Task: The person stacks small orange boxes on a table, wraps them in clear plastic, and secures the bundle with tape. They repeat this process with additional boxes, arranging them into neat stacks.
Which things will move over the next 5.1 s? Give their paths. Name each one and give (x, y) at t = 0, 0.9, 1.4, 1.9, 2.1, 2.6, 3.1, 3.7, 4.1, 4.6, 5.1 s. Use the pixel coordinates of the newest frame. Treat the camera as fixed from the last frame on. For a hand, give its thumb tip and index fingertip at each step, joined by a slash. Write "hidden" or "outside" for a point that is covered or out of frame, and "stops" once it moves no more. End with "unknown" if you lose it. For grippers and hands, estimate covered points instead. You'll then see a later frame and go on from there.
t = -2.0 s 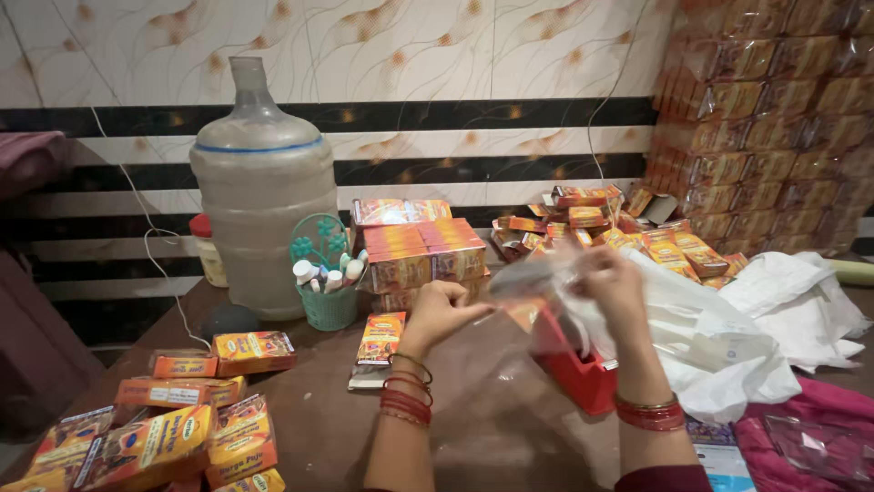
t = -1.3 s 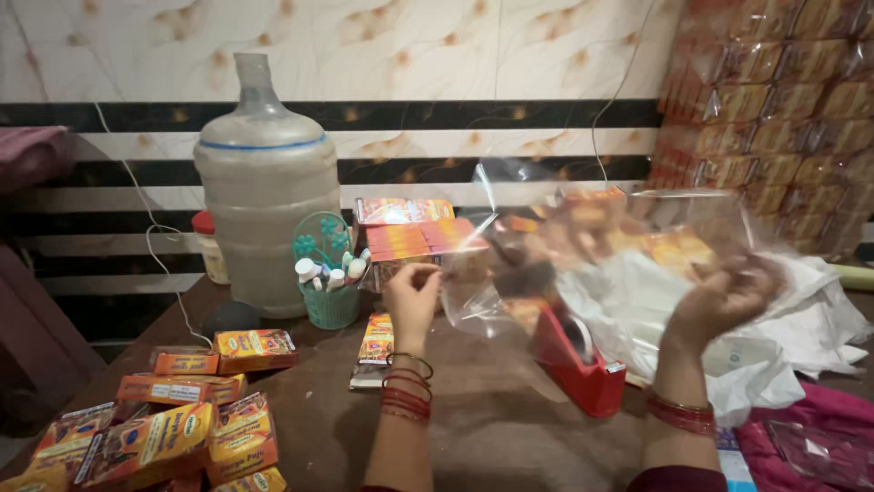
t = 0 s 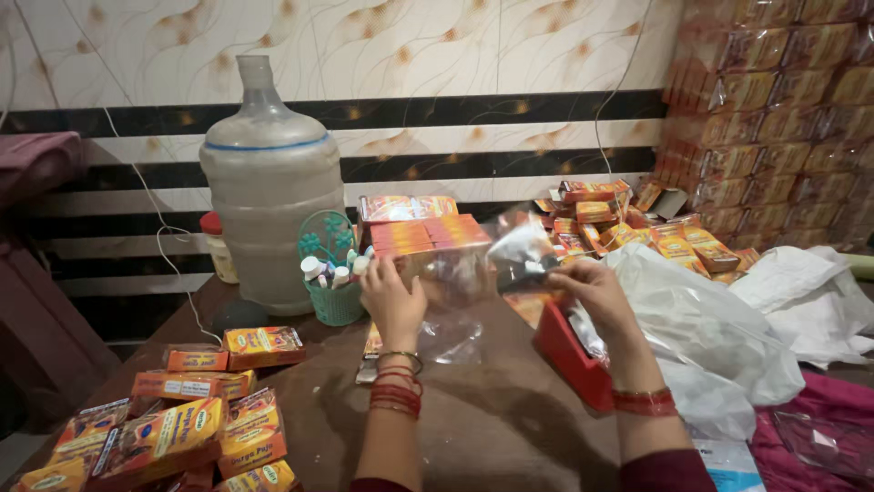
clear plastic bag: (471, 280) (500, 279) (475, 276) (527, 303) (530, 298) (539, 286) (529, 329) (504, 336) (513, 365) (472, 359) (456, 380)
small orange box: (264, 346) (264, 346) (264, 346) (264, 346) (264, 346) (264, 346) (264, 346) (264, 346) (264, 346) (264, 346) (215, 360)
left hand: (414, 276)/(396, 261) (446, 278)/(459, 270) (434, 276)/(419, 238) (596, 377)/(625, 307) (593, 386)/(637, 327) (500, 283)/(445, 263) (519, 333)/(500, 350) (437, 288)/(436, 285) (539, 395)/(529, 333) (450, 363)/(447, 349) (290, 322)/(263, 325)
right hand: (553, 280)/(551, 279) (572, 255)/(581, 260) (544, 306)/(543, 298) (509, 298)/(510, 285) (508, 275)/(516, 257) (509, 263)/(535, 237) (505, 266)/(536, 251) (461, 327)/(482, 266) (483, 342)/(489, 318) (478, 377)/(470, 372) (333, 373)/(337, 367)

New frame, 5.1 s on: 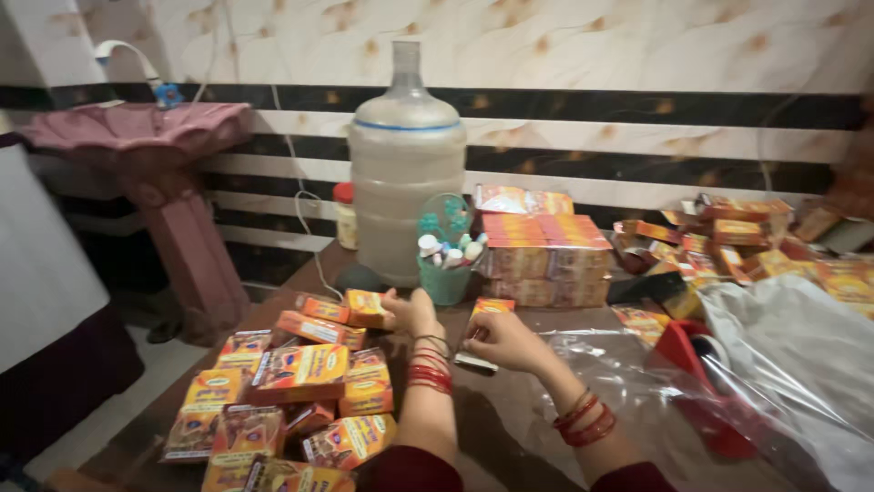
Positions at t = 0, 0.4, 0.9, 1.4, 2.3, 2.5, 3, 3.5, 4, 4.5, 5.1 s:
clear plastic bag: (608, 376) (608, 376) (608, 376) (608, 376) (626, 394) (626, 395) (608, 367) (624, 358) (607, 368) stops
small orange box: (369, 309) (376, 297) (494, 234) (565, 283) (704, 340) (672, 354) (616, 332) (613, 317) (594, 323) (574, 320) (586, 318)
left hand: (420, 289)/(396, 287) (402, 299)/(391, 294) (474, 241)/(452, 234) (544, 290)/(538, 247) (609, 352)/(618, 351) (598, 340)/(616, 316) (657, 399)/(686, 338) (602, 366)/(612, 347) (547, 356)/(553, 351) (546, 364)/(551, 363) (544, 365)/(558, 344)
right hand: (467, 343)/(469, 338) (476, 340)/(480, 332) (560, 279)/(553, 277) (576, 300)/(581, 264) (725, 338)/(744, 334) (687, 355)/(715, 347) (621, 332)/(628, 329) (628, 345)/(637, 334) (608, 343)/(625, 338) (590, 343)/(609, 329) (611, 350)/(621, 335)

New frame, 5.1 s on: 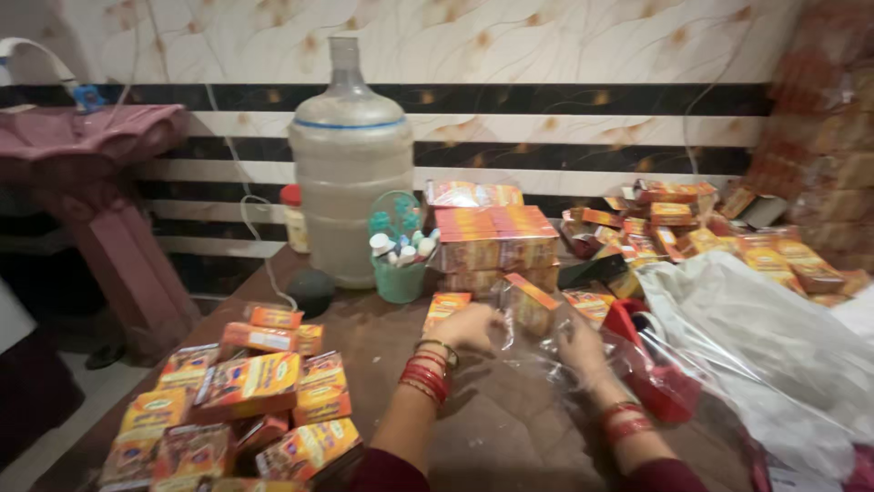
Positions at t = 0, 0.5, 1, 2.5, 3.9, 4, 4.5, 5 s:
clear plastic bag: (549, 348) (510, 341) (533, 361) (533, 361) (549, 348) (538, 344) (530, 339) (515, 338)
small orange box: (249, 383) (249, 383) (268, 374) (422, 299) (644, 356) (635, 367) (586, 338) (561, 348)
small orange box: (259, 339) (259, 339) (256, 339) (438, 284) (655, 323) (643, 334) (599, 309) (570, 328)
left hand: (491, 354)/(504, 331) (470, 329)/(469, 302) (267, 306)/(261, 293) (396, 268)/(409, 267) (567, 374)/(569, 366) (548, 350)/(555, 332) (533, 338)/(548, 292) (550, 365)/(556, 299)
right hand: (556, 332)/(565, 317) (553, 381)/(548, 381) (278, 409)/(271, 351) (436, 337)/(451, 288) (657, 351)/(688, 356) (641, 358)/(667, 358) (595, 331)/(602, 356) (548, 349)/(554, 355)

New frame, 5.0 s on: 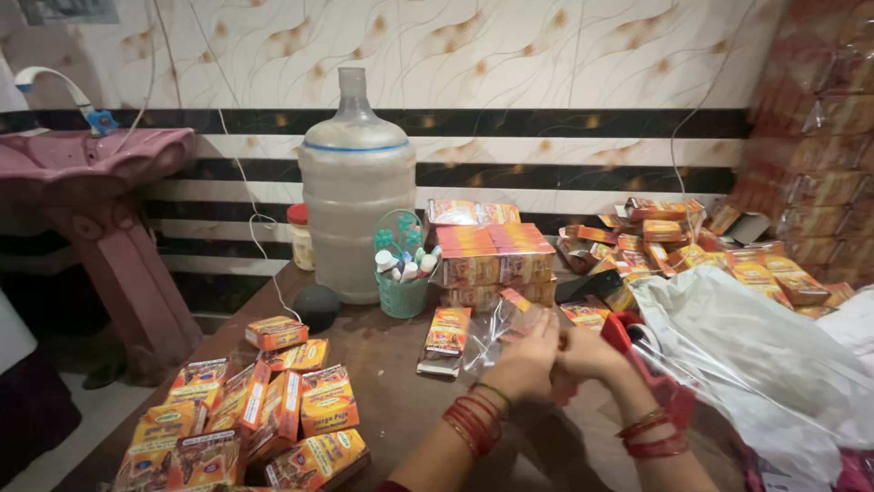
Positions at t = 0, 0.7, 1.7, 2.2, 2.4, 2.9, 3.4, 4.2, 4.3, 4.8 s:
clear plastic bag: (516, 348) (528, 353) (539, 351) (535, 357) (541, 363) (541, 364) (543, 363) (558, 369) stops
small orange box: (560, 358) (556, 350) (513, 320) (513, 329) stops
small orange box: (568, 339) (562, 335) (526, 310) stops
small orange box: (276, 333) (276, 333) (276, 333) (276, 333) (276, 333) (260, 336) (273, 334) (519, 321) (524, 315) (532, 299)
small orange box: (299, 355) (299, 355) (299, 355) (299, 355) (299, 355) (294, 357) (290, 359) (537, 292) (541, 291) (547, 277)
left hand: (550, 374)/(554, 311) (550, 374)/(548, 304) (586, 422)/(615, 382) (565, 389)/(573, 348) (419, 315)/(411, 306) (322, 352)/(307, 338) (322, 332)/(306, 325) (474, 301)/(482, 279) (478, 297)/(483, 276) (490, 292)/(484, 265)
right hand: (548, 359)/(553, 365) (547, 355)/(560, 339) (529, 347)/(548, 344) (563, 363)/(559, 353) (575, 379)/(568, 367) (558, 391)/(544, 383) (569, 425)/(558, 413) (529, 331)/(543, 266) (529, 336)/(550, 274) (532, 325)/(564, 279)

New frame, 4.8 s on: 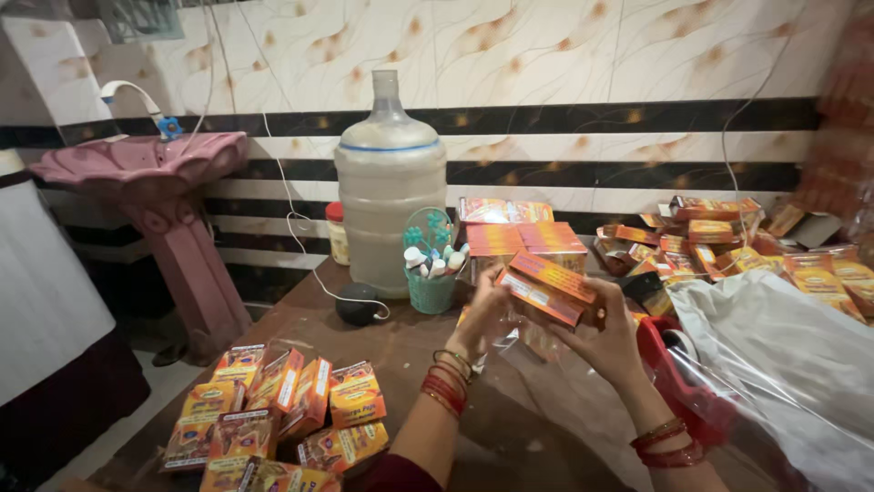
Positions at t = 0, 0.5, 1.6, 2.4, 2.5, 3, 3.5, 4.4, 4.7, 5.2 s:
small orange box: (538, 301) (524, 302) (496, 289) (537, 290) (531, 292) (572, 298) (685, 322) (617, 375) (587, 351) (557, 366)
small orange box: (554, 279) (594, 284) (587, 297) (569, 306) (569, 301) (559, 320) (669, 341) (608, 398) (571, 365) (539, 384)
left hand: (510, 293)/(506, 265) (502, 289)/(520, 278) (481, 271)/(506, 266) (525, 296)/(517, 271) (555, 321)/(522, 269) (548, 332)/(542, 275) (626, 405)/(618, 391) (592, 399)/(595, 315) (622, 406)/(635, 344) (628, 423)/(643, 364)
right hand: (551, 327)/(586, 281) (619, 291)/(641, 263) (617, 291)/(631, 272) (600, 298)/(597, 286) (605, 295)/(608, 286) (590, 335)/(585, 281) (690, 336)/(717, 312) (607, 395)/(610, 357) (618, 378)/(620, 348) (570, 402)/(580, 363)

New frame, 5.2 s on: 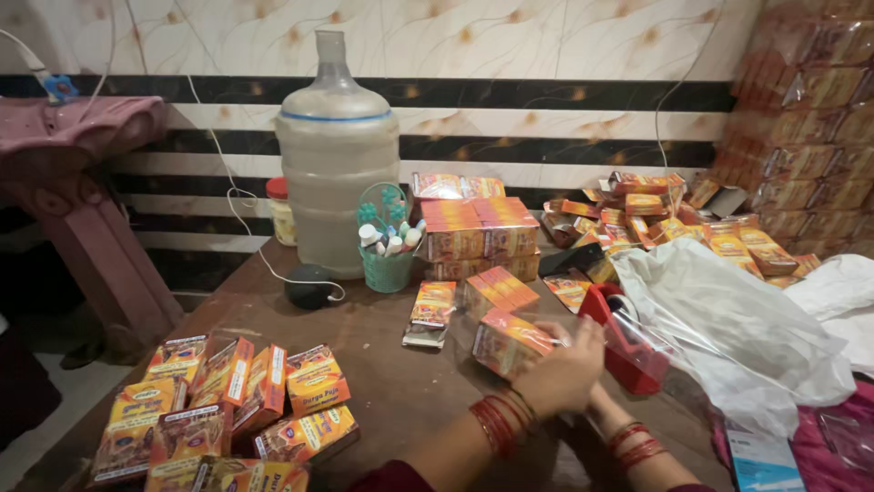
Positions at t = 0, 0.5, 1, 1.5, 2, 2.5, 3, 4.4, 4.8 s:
clear plastic bag: (526, 342) (525, 334) (510, 336) (506, 341) (496, 331) (498, 332) (493, 338) stops
small orange box: (523, 332) (485, 306) (469, 294) (469, 294) (469, 294) (469, 294) (469, 294) hidden hidden
small orange box: (508, 350) (473, 322) (452, 303) stops
small orange box: (317, 379) (317, 379) (317, 379) (317, 379) (317, 379) (317, 379) (303, 375) (411, 241) (378, 246)
small orange box: (306, 435) (306, 435) (306, 435) (306, 435) (306, 435) (306, 435) (306, 435) (461, 260) (456, 271)
left hand: (581, 382)/(594, 326) (577, 397)/(602, 334) (542, 387)/(574, 326) (438, 318)/(439, 268) (499, 369)/(488, 352) (429, 344)/(428, 323) (340, 363)/(321, 344) (407, 249)/(400, 218) (352, 236)/(363, 236)
right hand: (526, 367)/(535, 329) (514, 356)/(519, 338) (532, 367)/(524, 360) (511, 366)/(482, 327) (477, 362)/(472, 341) (488, 373)/(483, 351) (370, 445)/(365, 403) (485, 282)/(479, 275) (478, 288)/(474, 282)

